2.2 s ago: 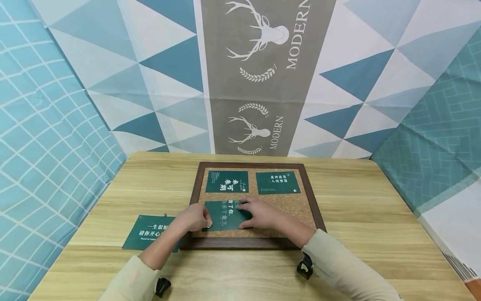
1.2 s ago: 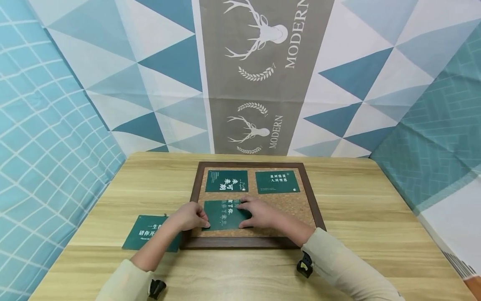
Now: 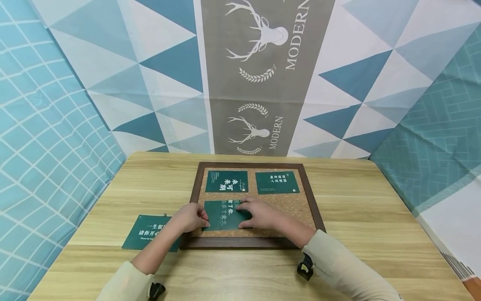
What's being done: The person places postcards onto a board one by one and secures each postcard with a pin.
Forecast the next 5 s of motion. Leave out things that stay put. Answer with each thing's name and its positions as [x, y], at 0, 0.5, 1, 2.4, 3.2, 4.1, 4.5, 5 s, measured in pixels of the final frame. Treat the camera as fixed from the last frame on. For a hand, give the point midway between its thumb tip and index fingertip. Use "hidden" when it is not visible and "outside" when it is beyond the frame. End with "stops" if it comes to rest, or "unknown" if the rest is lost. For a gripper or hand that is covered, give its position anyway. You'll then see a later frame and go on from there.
left hand: [201, 226] [200, 223] [194, 220] [167, 218] [147, 220] [138, 223] stops
right hand: [233, 219] [237, 212] [249, 201] [284, 194] [305, 194] [308, 199] stops

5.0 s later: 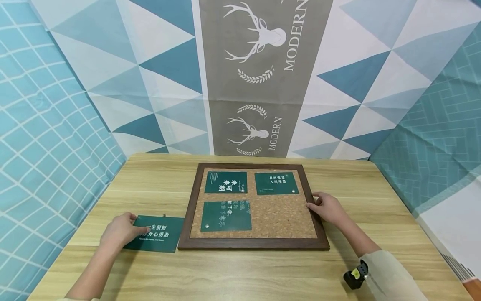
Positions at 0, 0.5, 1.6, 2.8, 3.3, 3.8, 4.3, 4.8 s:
green postcard with two lines of white Chinese text and an English caption: [152, 233] [151, 233] [149, 230] [147, 221] [153, 219] [159, 216] [164, 214] [171, 212]
left hand: [134, 225] [133, 225] [118, 219] [119, 215] [124, 213] [129, 211] [135, 209] [143, 207]

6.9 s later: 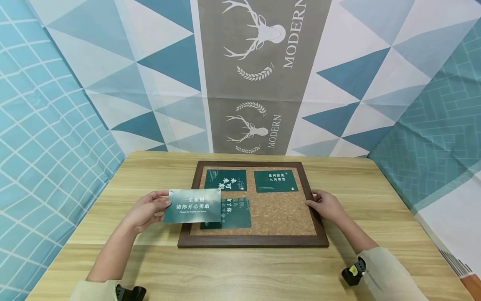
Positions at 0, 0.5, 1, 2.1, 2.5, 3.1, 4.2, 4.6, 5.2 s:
green postcard with two lines of white Chinese text and an English caption: [193, 206] [198, 203] [205, 201] [222, 201] [228, 201] [238, 202] [253, 204] [259, 204] [267, 208]
left hand: [165, 198] [169, 196] [177, 195] [192, 195] [198, 194] [209, 195] [225, 195] [231, 196] [240, 199]

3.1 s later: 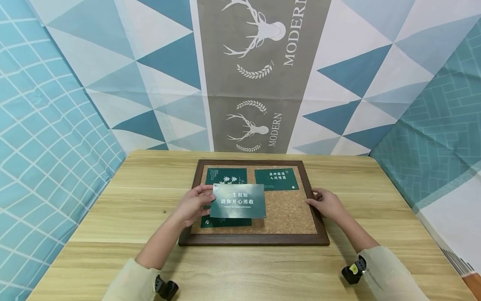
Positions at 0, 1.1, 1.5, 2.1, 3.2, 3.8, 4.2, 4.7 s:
green postcard with two lines of white Chinese text and an English caption: [238, 201] [253, 202] [259, 203] [268, 206] [281, 211] stops
left hand: [209, 193] [225, 194] [231, 195] [240, 198] [256, 203] stops

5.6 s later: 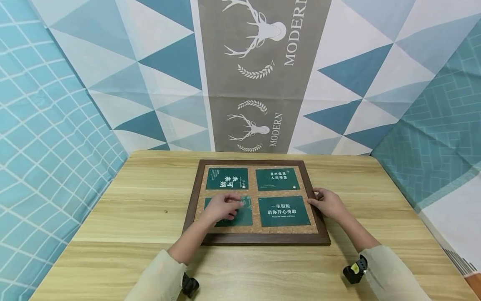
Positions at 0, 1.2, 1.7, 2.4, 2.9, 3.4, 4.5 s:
left hand: [237, 203] [190, 199] [174, 202] [164, 208] [162, 211] [160, 213] [159, 214]

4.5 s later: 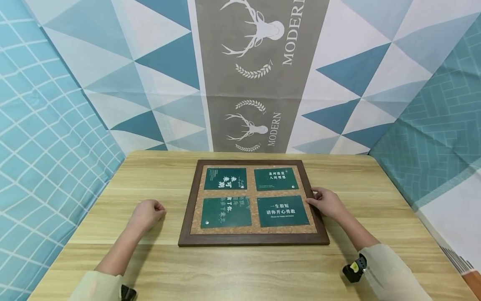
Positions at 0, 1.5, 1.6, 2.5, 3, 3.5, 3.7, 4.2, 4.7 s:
small metal pin: [165, 212] [174, 204] [177, 203] [211, 200] [220, 202] [228, 201] [234, 201] [245, 198] [256, 199]
left hand: [157, 215] [167, 207] [171, 206] [205, 204] [215, 207] [223, 205] [228, 205] [240, 205] [250, 205]
right hand: [306, 195] [306, 194] [305, 193] [284, 202] [276, 210] stops

